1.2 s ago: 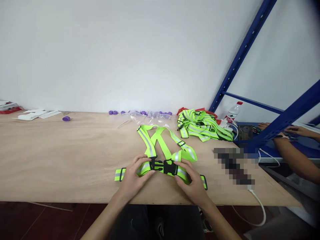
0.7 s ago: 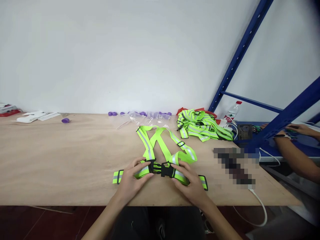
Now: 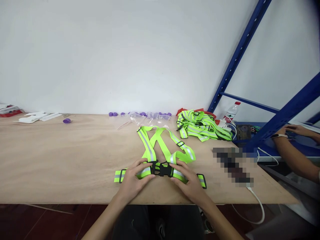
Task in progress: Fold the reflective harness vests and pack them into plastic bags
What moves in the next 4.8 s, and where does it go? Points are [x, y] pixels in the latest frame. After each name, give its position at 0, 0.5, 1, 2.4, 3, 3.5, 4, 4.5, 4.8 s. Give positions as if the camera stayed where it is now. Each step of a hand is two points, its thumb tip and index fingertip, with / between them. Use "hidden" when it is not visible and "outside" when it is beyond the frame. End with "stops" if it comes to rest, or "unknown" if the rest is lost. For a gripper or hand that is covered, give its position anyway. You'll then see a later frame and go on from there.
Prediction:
neon green reflective harness vest: [161, 157] [161, 158] [161, 158] [160, 164] [159, 167] [159, 167] [159, 163] [156, 165] [157, 165]
left hand: [154, 174]/[153, 165] [156, 175]/[155, 166] [157, 176]/[156, 164] [115, 184]/[121, 172] [134, 201]/[146, 175] [185, 231]/[200, 208] [187, 226]/[199, 207] [187, 211]/[197, 207] [189, 211]/[198, 208]
right hand: [172, 176]/[169, 165] [169, 177]/[167, 166] [168, 177]/[165, 166] [206, 188]/[200, 176] [204, 174]/[200, 161] [177, 145]/[178, 142] [172, 117]/[175, 116] [157, 127]/[160, 124] [154, 127]/[159, 126]

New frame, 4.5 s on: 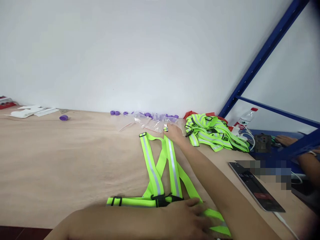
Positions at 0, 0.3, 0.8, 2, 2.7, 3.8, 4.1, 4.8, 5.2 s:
neon green reflective harness vest: [165, 179] [165, 179] [165, 179] [166, 179] [166, 178] [168, 182] [168, 182] stops
left hand: outside outside/[217, 239] [210, 238]/[216, 229] [159, 212]/[169, 201] [160, 211]/[168, 200] [122, 212]/[122, 200] [118, 205]/[108, 217] [131, 200]/[121, 210] [133, 195]/[119, 212]
right hand: [164, 131]/[168, 127] [161, 131]/[166, 129] [143, 139]/[139, 136] [154, 121]/[150, 117] unknown

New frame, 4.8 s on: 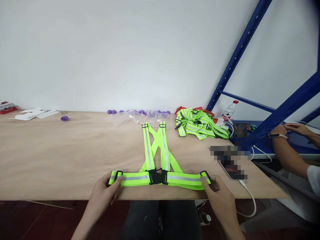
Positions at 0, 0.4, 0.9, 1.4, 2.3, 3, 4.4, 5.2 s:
neon green reflective harness vest: [158, 163] [158, 162] [158, 157] [159, 156] [159, 152] [158, 155] stops
left hand: [125, 174]/[118, 183] [126, 169]/[116, 182] [173, 180]/[172, 184] [178, 183]/[175, 182] [173, 201]/[177, 186] [173, 213]/[176, 195] [152, 186]/[158, 178] [153, 186]/[159, 178]
right hand: [202, 176]/[206, 180] [142, 197]/[141, 181] [144, 202]/[145, 195] [191, 191]/[190, 188] [156, 171]/[160, 180] [145, 185]/[151, 192] [171, 187]/[167, 173] [169, 185]/[166, 164]

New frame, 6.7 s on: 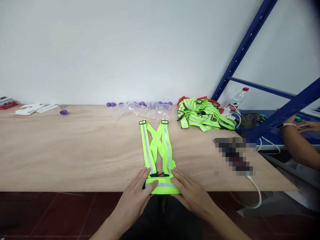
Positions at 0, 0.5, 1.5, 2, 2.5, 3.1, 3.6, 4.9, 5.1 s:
neon green reflective harness vest: [159, 161] [158, 153] [158, 150] [159, 155] [170, 167] [169, 159] [169, 155] [170, 163] [168, 171]
left hand: [148, 190]/[157, 182] [152, 175]/[155, 171] [154, 158]/[153, 158] [154, 161]/[155, 163] [166, 178]/[167, 173] [162, 172]/[164, 169] [160, 157]/[162, 155] [164, 177]/[166, 171] [166, 201]/[167, 179]
right hand: [173, 191]/[168, 180] [172, 173]/[168, 170] [173, 163]/[165, 158] [167, 185]/[167, 166] [183, 194]/[178, 177] [178, 173]/[175, 170] [176, 158]/[177, 160] [174, 185]/[172, 168] [179, 187]/[170, 176]

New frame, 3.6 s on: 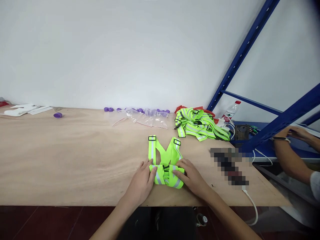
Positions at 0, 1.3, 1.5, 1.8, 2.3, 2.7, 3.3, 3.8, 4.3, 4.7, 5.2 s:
neon green reflective harness vest: [166, 165] [166, 174] [164, 183] [164, 182] [165, 173] [164, 169] [162, 170] [164, 176] [164, 181] [163, 182] [166, 174]
left hand: [156, 167]/[158, 165] [160, 190]/[162, 183] [161, 218]/[163, 192] [159, 216]/[165, 189] [161, 179]/[160, 183] [158, 165]/[159, 165] [158, 170]/[157, 160] [158, 172]/[160, 162] [162, 190]/[164, 173] [161, 205]/[163, 171] [165, 186]/[166, 169]
right hand: [173, 169]/[174, 170] [170, 198]/[168, 180] [175, 202]/[166, 188] [177, 204]/[169, 191] [173, 189]/[170, 178] [171, 166]/[169, 167] [171, 167]/[168, 159] [165, 184]/[169, 159] [164, 213]/[159, 174] [164, 209]/[160, 172] [166, 183]/[163, 172]

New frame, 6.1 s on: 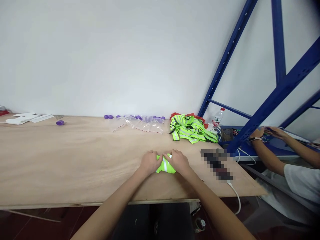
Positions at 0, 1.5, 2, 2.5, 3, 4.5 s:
neon green reflective harness vest: [166, 164] [160, 148] [156, 145] [160, 143] [160, 144] [159, 148]
clear plastic zip bag: [118, 125] [118, 125] [118, 125] [120, 122] [114, 122] [142, 130]
left hand: [162, 155]/[158, 157] [155, 137]/[154, 142] [141, 131]/[142, 128] [118, 128]/[117, 126] [105, 122]/[106, 122] [146, 146]/[154, 142]
right hand: [165, 154]/[169, 156] [155, 146]/[155, 139] [154, 140]/[157, 142] [160, 137]/[161, 140] [160, 138]/[161, 140] [158, 140]/[158, 142]

